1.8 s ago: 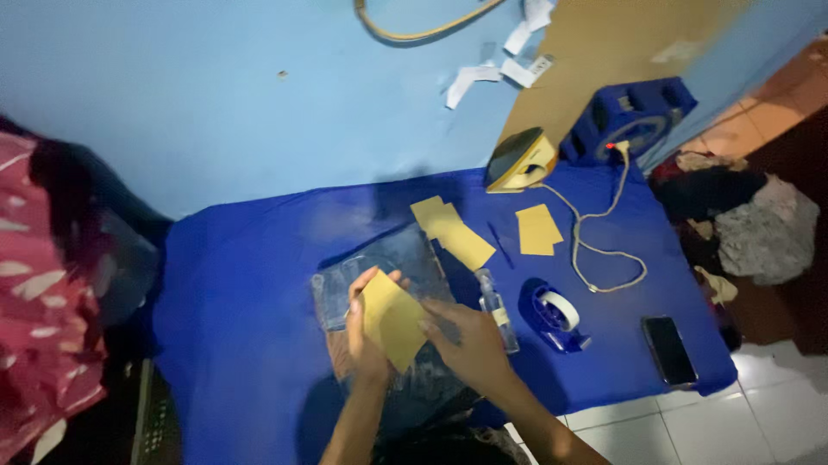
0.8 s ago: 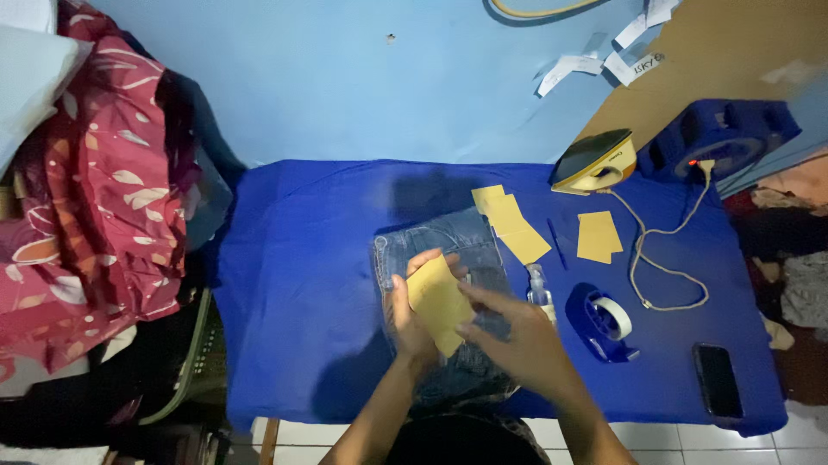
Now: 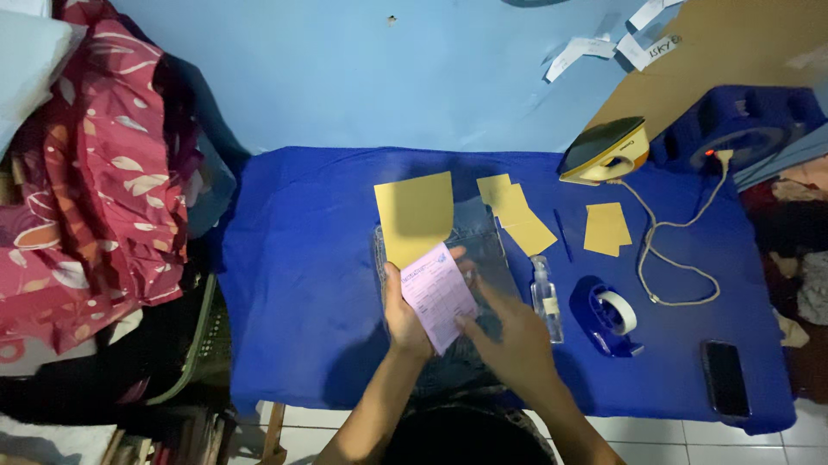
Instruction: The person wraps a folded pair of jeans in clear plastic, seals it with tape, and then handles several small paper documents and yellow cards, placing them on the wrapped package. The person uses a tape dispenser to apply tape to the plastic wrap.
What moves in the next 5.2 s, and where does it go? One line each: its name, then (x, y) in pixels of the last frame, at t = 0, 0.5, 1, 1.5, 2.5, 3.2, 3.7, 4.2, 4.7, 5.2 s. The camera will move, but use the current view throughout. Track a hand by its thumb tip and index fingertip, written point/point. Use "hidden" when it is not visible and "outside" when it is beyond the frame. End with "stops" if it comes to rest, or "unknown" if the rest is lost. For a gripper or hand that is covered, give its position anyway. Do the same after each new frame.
yellow-covered receipt booklet: (436, 291) (454, 306) (509, 206) stops
yellow-covered receipt booklet: (602, 230) (602, 230) (602, 230) (602, 230) (596, 216) (455, 288) (405, 303) (426, 318) (423, 330) (412, 317)
left hand: (380, 264)/(454, 249) (428, 279)/(445, 250) (453, 272)/(451, 250) (470, 277)/(476, 268) (427, 323)/(432, 311) (437, 270)/(453, 229) (365, 271)/(432, 250) (393, 261)/(449, 257) (395, 264)/(453, 264) (372, 259)/(428, 251)
right hand: (460, 322)/(478, 278) (508, 280)/(476, 276) (572, 225)/(579, 219) (587, 237)/(593, 230) (585, 224)/(599, 218) (483, 276)/(473, 265) (482, 281)/(459, 252) (485, 277)/(481, 242) (494, 261)/(492, 265) (465, 333)/(461, 319)

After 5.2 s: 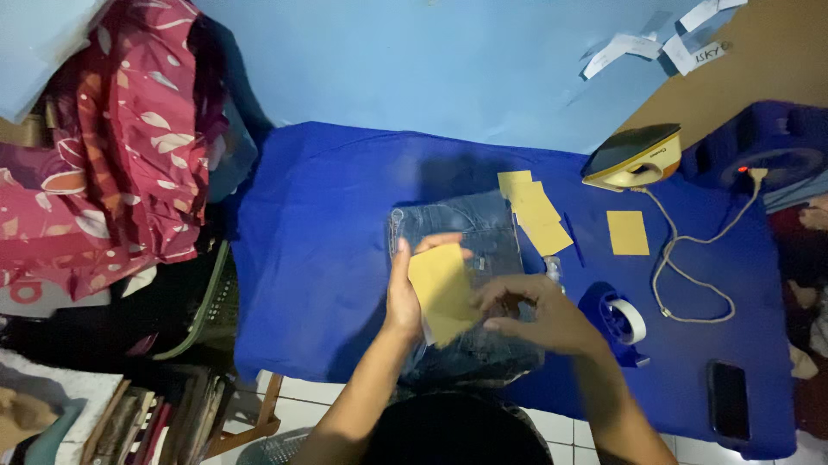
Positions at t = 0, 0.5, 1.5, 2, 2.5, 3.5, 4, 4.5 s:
yellow-covered receipt booklet: (442, 293) (431, 277) (426, 282) (424, 280) (432, 283) (430, 278) (433, 280) (442, 295)
left hand: (398, 238)/(455, 237) (386, 245)/(434, 234) (363, 240)/(442, 236) (351, 255)/(429, 228) (363, 256)/(430, 230) (374, 253)/(433, 232) (379, 254)/(434, 233) (409, 260)/(441, 248)
right hand: (484, 323)/(481, 308) (443, 312)/(453, 291) (426, 347)/(451, 287) (433, 306)/(459, 264) (435, 308)/(464, 259) (444, 302)/(465, 268) (450, 303)/(466, 293) (498, 305)/(465, 277)

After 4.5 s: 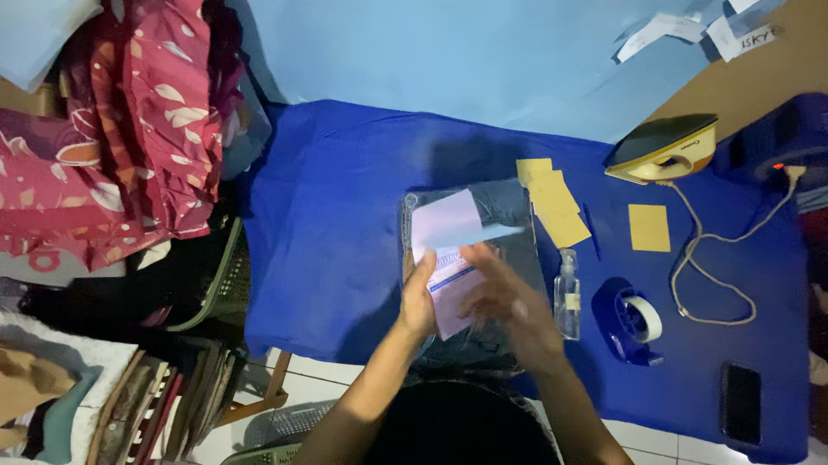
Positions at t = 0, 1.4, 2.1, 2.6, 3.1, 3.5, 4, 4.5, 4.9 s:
yellow-covered receipt booklet: (453, 287) (495, 315) (572, 220) stops
yellow-covered receipt booklet: (648, 227) (648, 227) (649, 226) (644, 200) (559, 291) (483, 322) (459, 319) (463, 323) (463, 328)
left hand: (421, 249)/(454, 238) (486, 287)/(498, 269) (520, 270)/(514, 252) (522, 259)/(520, 246) (495, 209)/(548, 227) (441, 213)/(528, 225) (436, 218)/(504, 226) (438, 226)/(509, 240) (434, 239)/(507, 250)
right hand: (513, 302)/(478, 270) (525, 301)/(507, 285) (631, 248)/(635, 242) (659, 222)/(660, 213) (618, 186)/(605, 174) (565, 241)/(546, 241) (497, 344)/(492, 301) (489, 349)/(498, 324) (522, 213)/(530, 173)

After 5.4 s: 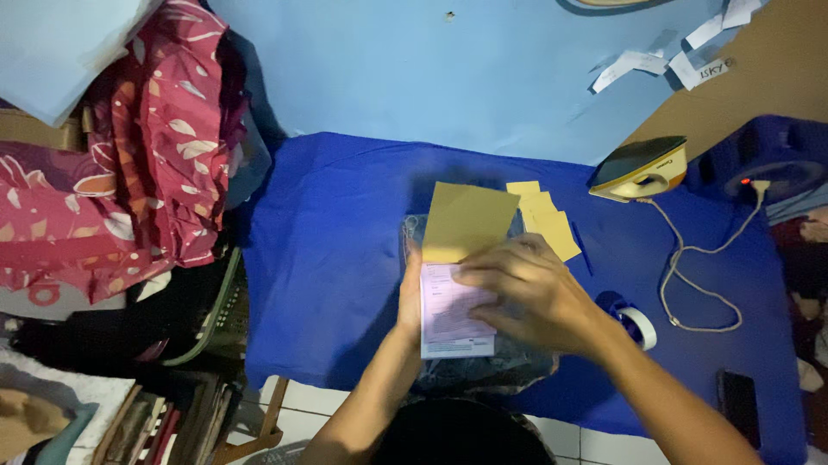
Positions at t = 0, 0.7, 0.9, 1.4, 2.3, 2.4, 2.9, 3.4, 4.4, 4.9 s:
yellow-covered receipt booklet: (558, 235) (558, 235) (558, 235) (558, 235) (558, 235) (558, 235) (558, 235) (595, 228) (476, 283) (480, 289)
yellow-covered receipt booklet: (458, 305) (440, 267) (442, 270) (442, 284) (533, 314) (556, 292) (615, 248) stops
left hand: (406, 243)/(467, 240) (392, 257)/(434, 238) (403, 265)/(432, 244) (389, 258)/(451, 238) (516, 288)/(518, 267) (519, 289)/(514, 265) (515, 288)/(515, 273) (524, 285)/(522, 269) (446, 265)/(481, 238) (454, 276)/(487, 246)
right hand: (482, 321)/(466, 279) (453, 310)/(473, 279) (454, 309)/(468, 282) (479, 285)/(486, 257) (542, 312)/(536, 286) (570, 292)/(571, 273) (556, 266)/(570, 255) (610, 247)/(608, 253) (488, 305)/(505, 276) (491, 308)/(506, 285)

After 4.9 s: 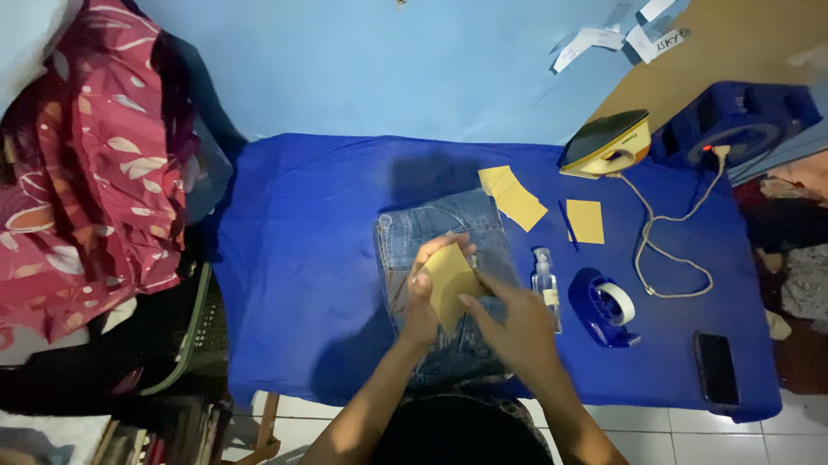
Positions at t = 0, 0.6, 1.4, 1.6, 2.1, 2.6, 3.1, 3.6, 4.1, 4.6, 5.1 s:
yellow-covered receipt booklet: (452, 284) (441, 282) (453, 301) (437, 285) (432, 286) (444, 296) (435, 288) (445, 293) (452, 311) (437, 296) (442, 300)
left hand: (420, 276)/(453, 240) (400, 260)/(438, 237) (406, 264)/(471, 263) (378, 259)/(447, 239) (386, 277)/(427, 240) (397, 273)/(446, 257) (394, 270)/(440, 243) (421, 288)/(449, 253) (410, 296)/(452, 277) (391, 276)/(431, 247) (402, 281)/(435, 259)
right hand: (463, 302)/(478, 276) (442, 338)/(454, 279) (502, 259)/(531, 231) (455, 304)/(478, 272) (446, 313)/(464, 286) (488, 293)/(511, 238) (452, 311)/(470, 278) (455, 305)/(469, 277) (556, 285)/(485, 248) (455, 314)/(472, 281) (459, 313)/(470, 299)

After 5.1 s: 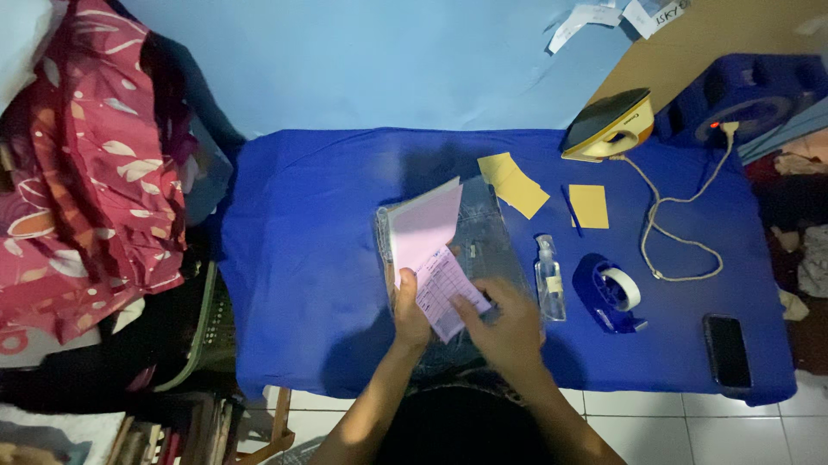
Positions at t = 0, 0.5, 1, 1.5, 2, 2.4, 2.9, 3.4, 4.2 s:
left hand: (400, 270)/(434, 247) (414, 271)/(451, 259) (395, 262)/(433, 232) (419, 286)/(454, 269) (393, 259)/(431, 233) (397, 264)/(428, 237) (411, 273)/(457, 264) (394, 265)/(436, 236) (399, 268)/(430, 236)
right hand: (458, 301)/(469, 286) (512, 269)/(474, 251) (451, 302)/(469, 272) (558, 263)/(488, 233) (458, 305)/(476, 271) (454, 307)/(470, 277) (505, 283)/(506, 239) (452, 306)/(473, 276) (451, 306)/(472, 274)

